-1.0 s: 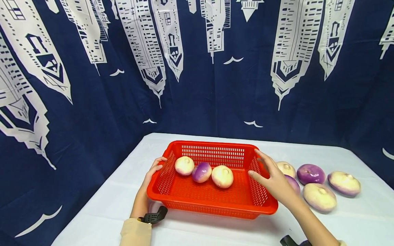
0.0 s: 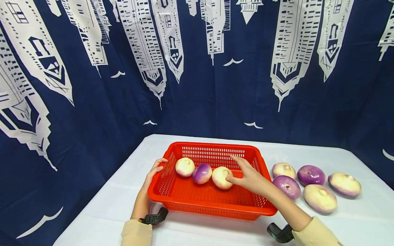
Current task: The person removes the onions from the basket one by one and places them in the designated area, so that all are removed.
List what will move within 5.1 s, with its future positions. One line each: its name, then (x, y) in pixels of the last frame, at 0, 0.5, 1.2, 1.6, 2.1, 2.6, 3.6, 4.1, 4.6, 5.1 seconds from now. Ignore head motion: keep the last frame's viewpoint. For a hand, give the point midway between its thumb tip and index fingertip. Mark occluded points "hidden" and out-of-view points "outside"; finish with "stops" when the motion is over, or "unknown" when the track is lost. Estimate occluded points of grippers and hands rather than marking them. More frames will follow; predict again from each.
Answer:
cream-topped onion: (222, 178) (222, 178) (222, 178) (222, 177) (222, 178) (222, 185) (224, 191) (225, 180) (230, 180) (237, 173)
right hand: (233, 167) (229, 173) (226, 176) (225, 177) (225, 181) (223, 185) (224, 190) (225, 182) (229, 181) (237, 173)

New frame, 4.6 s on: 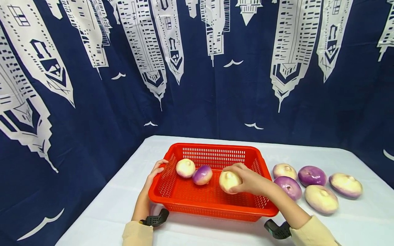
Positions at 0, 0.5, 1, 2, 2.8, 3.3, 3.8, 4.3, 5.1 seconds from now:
cream-topped onion: (230, 181) (237, 173) (248, 174) (296, 180) (353, 189) (364, 203) (355, 204) (356, 208) (358, 208)
right hand: (230, 182) (237, 173) (248, 173) (300, 176) (359, 182) (371, 194) (363, 196) (366, 195) (360, 188)

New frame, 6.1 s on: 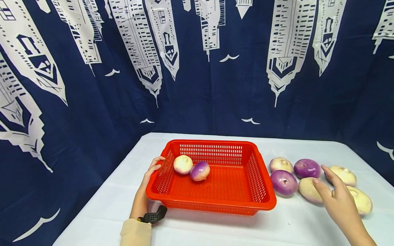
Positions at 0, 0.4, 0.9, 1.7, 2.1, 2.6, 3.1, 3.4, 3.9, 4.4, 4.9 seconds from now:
right hand: (325, 173) (307, 171) (284, 166) (263, 153) (251, 143) (237, 135) (220, 145) (212, 152) (205, 159) (201, 166) (201, 169)

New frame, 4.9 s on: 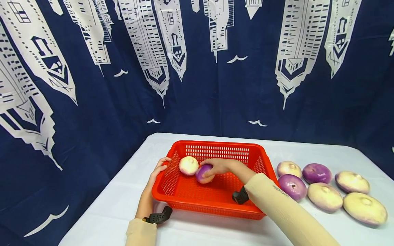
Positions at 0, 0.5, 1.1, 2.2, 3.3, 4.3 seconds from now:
purple onion: (205, 174) (209, 174) (209, 170) (219, 162) (242, 150) (280, 159)
right hand: (207, 171) (210, 172) (211, 169) (221, 162) (246, 149) (285, 158)

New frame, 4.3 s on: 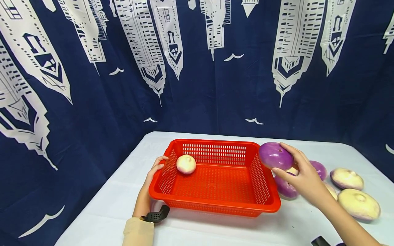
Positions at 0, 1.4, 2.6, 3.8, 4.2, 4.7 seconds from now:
purple onion: (276, 156) (298, 195) (299, 205) (307, 217) stops
right hand: (281, 156) (302, 193) (302, 201) (301, 194) (300, 188) (286, 175)

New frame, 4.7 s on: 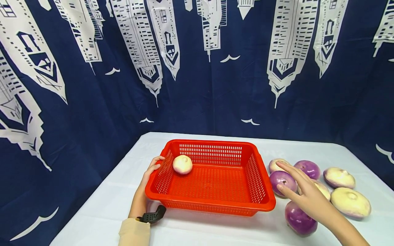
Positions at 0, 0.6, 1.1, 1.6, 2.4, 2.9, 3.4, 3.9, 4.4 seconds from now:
right hand: (281, 174) (260, 159) (248, 150) (233, 145) (214, 144) (205, 141) (193, 146) (185, 155) (183, 161)

